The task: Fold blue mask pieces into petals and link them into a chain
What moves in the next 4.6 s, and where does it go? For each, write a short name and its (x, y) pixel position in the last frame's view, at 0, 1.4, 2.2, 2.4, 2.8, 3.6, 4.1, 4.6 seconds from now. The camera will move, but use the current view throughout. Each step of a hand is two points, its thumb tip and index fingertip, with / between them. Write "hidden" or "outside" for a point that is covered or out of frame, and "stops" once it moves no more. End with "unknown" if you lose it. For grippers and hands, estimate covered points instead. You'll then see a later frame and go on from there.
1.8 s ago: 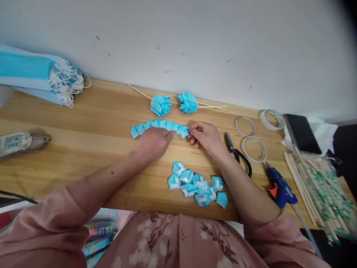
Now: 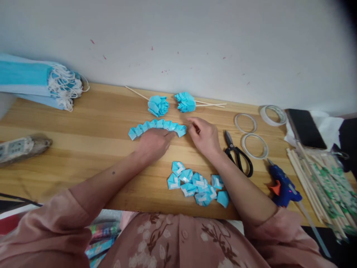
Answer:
chain of blue mask petals: (157, 124) (157, 124) (157, 124) (157, 124) (161, 127) (156, 133) (152, 134) (147, 135)
left hand: (166, 139)/(171, 137) (165, 138)/(173, 134) (166, 138)/(172, 134) (167, 138)/(172, 134) (153, 131)/(156, 126) (135, 138)/(146, 123) (132, 140)/(141, 123) (155, 157)/(166, 138)
right hand: (191, 126)/(184, 122) (196, 127)/(183, 122) (189, 128)/(176, 129) (191, 127)/(180, 125) (184, 130)/(184, 113) (175, 137)/(166, 119) (175, 141)/(171, 118) (225, 172)/(218, 170)

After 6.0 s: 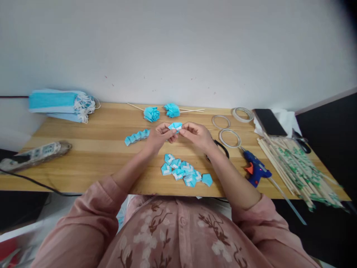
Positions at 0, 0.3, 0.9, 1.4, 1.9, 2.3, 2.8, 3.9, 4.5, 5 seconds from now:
folded blue mask petal: (176, 127) (179, 134) (180, 137) (179, 134) stops
left hand: (180, 131)/(174, 132) (181, 137)/(175, 141) (182, 138)/(173, 143) (179, 136)/(172, 141) stops
right hand: (180, 129)/(183, 134) (183, 134)/(185, 138) (182, 132)/(184, 139) (184, 131)/(183, 137) (181, 136)/(182, 140) (179, 137)/(182, 139) (183, 133)/(182, 136) (180, 135)/(178, 137) (181, 135)/(179, 137) (183, 132)/(181, 128)

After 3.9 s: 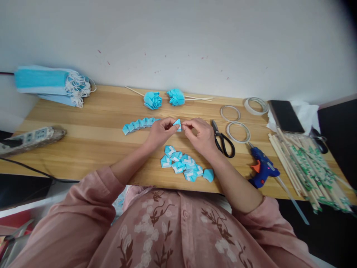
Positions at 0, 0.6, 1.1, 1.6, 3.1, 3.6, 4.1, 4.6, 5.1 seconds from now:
right hand: (184, 126)/(181, 128) (184, 126)/(181, 128) (186, 123)/(185, 118) (183, 127)/(182, 117) (183, 127)/(186, 131) (185, 126)/(182, 129) stops

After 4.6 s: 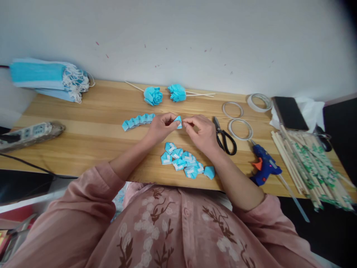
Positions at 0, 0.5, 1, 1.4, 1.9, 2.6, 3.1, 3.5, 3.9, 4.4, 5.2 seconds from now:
folded blue mask petal: (178, 121) (178, 122) (179, 122) (179, 122) (175, 117) (185, 120) (191, 120) (188, 118) (184, 120) (181, 119) (181, 121)
left hand: (179, 122)/(175, 126) (181, 123)/(176, 126) (180, 122)/(176, 126) (181, 123)/(177, 127) (177, 116)/(173, 120) (186, 122)/(183, 120) (188, 128)/(186, 124) (184, 124)/(178, 126) (181, 124)/(177, 124) (179, 123)/(175, 125) (181, 126)/(178, 128)
right hand: (184, 123)/(181, 126) (184, 123)/(182, 126) (185, 123)/(182, 126) (186, 123)/(184, 126) (188, 123)/(186, 127) (199, 140)/(195, 127) (190, 126)/(192, 110) (185, 122)/(186, 107) (184, 123)/(186, 104) (188, 125)/(186, 128) (184, 127)/(180, 130)

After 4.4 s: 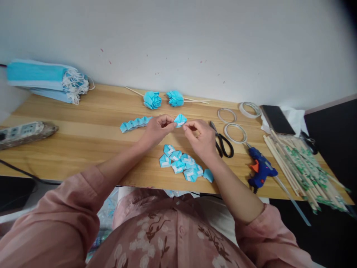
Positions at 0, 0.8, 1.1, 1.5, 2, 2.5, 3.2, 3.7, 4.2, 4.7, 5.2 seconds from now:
left hand: (178, 124)/(174, 127) (180, 128)/(177, 130) (178, 128)/(177, 130) (179, 127)/(177, 129) (180, 129)/(176, 130) (183, 131)/(175, 133) (179, 129)/(176, 132) (178, 128)/(176, 130) (179, 128)/(176, 130) (176, 126)/(174, 129) (179, 127)/(176, 132)
right hand: (187, 126)/(185, 130) (183, 129)/(178, 132) (183, 129)/(179, 132) (184, 129)/(179, 133) (183, 128)/(186, 116) (181, 130)/(183, 116) (184, 127)/(186, 112) (184, 126)/(184, 110) (184, 125)/(184, 107) (187, 122)/(187, 112) (184, 127)/(181, 128)

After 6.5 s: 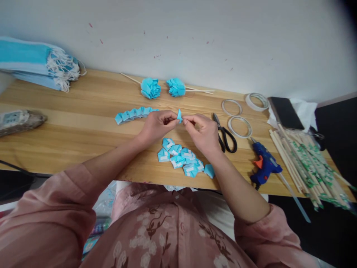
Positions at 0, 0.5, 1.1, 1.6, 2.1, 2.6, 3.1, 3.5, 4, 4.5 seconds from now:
chain of blue mask petals: (138, 112) (138, 112) (138, 112) (138, 112) (162, 117) (139, 113) (146, 110) (134, 118) stops
folded blue mask petal: (180, 116) (181, 112) (186, 117) (188, 123) (187, 105) (183, 113) stops
left hand: (178, 121)/(177, 126) (177, 117)/(174, 122) (180, 121)/(175, 125) (183, 124)/(178, 128) (160, 112)/(159, 116) (165, 119)/(162, 123) (164, 118)/(164, 122) (163, 114)/(166, 116) (165, 116)/(164, 120) (163, 114)/(167, 115)
right hand: (185, 121)/(180, 123) (191, 117)/(187, 120) (204, 182)/(195, 181) (195, 123)/(199, 120) (191, 106)/(197, 102) (186, 113)/(191, 110) (185, 110)/(191, 109) stops

